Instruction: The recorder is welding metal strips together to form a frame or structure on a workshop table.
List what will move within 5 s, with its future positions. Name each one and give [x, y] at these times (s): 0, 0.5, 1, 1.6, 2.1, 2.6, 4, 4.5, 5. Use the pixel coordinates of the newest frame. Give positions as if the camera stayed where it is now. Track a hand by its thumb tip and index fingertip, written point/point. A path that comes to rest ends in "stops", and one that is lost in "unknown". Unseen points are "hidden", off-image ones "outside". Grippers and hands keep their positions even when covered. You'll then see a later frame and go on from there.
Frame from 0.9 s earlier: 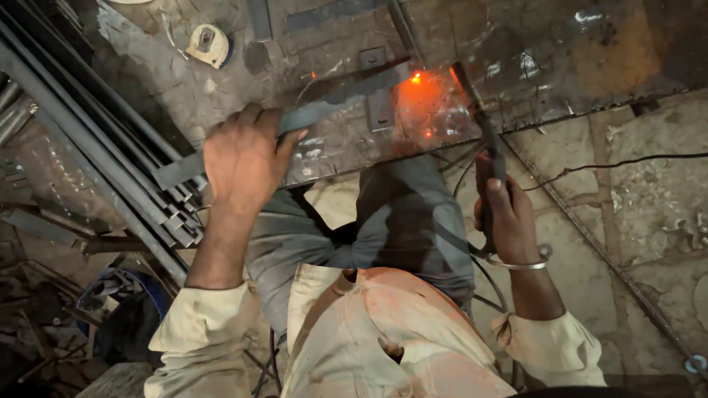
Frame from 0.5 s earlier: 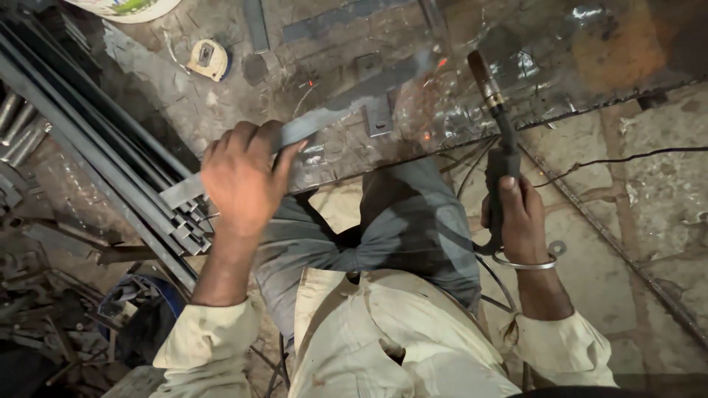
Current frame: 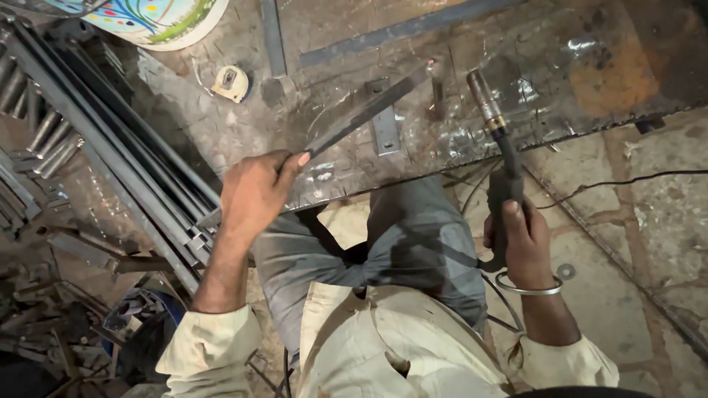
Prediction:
MIG welding torch: [508, 160] [484, 153] [481, 151] [478, 149] [478, 149] [487, 151] hidden hidden [480, 113]
L-shaped steel strip piece: [335, 136] [335, 135] [335, 137] [334, 137] [335, 138] [332, 136] [107, 202] [117, 204] hidden
left hand: [305, 157]/[292, 164] [309, 161]/[294, 166] [310, 161]/[292, 174] [307, 159]/[290, 174] [309, 159]/[286, 181] [307, 159]/[283, 187] [157, 229]/[145, 239] [159, 226]/[145, 235] [161, 180]/[139, 172]
right hand: [512, 201]/[495, 204] [494, 196]/[483, 198] [487, 191]/[475, 189] [486, 191]/[474, 187] [485, 189]/[471, 190] [493, 190]/[478, 191] unknown

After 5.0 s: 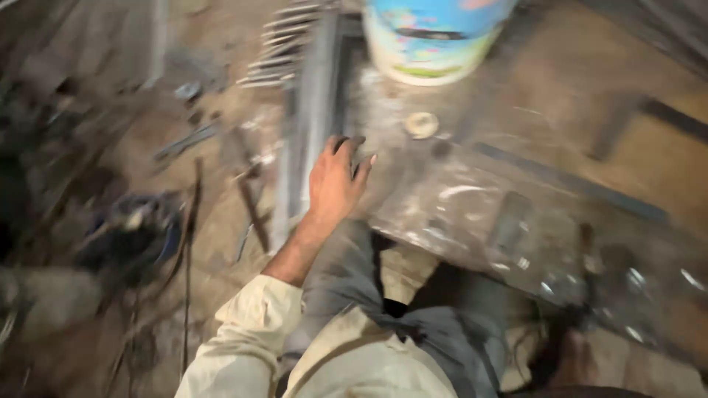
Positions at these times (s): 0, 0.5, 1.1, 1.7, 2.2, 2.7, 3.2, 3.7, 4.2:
MIG welding torch: [586, 298] [592, 349] [596, 359] [584, 359] [585, 359] [584, 368] [558, 361] [554, 353] [556, 356]
L-shaped steel strip piece: [500, 57] [524, 70] [498, 91] [612, 129] [494, 212] [474, 236] [470, 239] stops
left hand: [375, 158]/[363, 141] [507, 139]/[494, 123] [481, 125]/[466, 122] [528, 170]/[503, 180] [461, 216]/[438, 208] [450, 242]/[441, 219] [445, 245]/[441, 217] [445, 248]/[437, 223] [441, 244]/[439, 223]
right hand: [560, 351]/[538, 359] [583, 372]/[555, 378] [581, 390]/[554, 389] [573, 386]/[543, 394] [572, 392]/[548, 387] outside/[552, 397] [555, 392]/[536, 394] [553, 381]/[534, 390] [550, 382]/[533, 386]

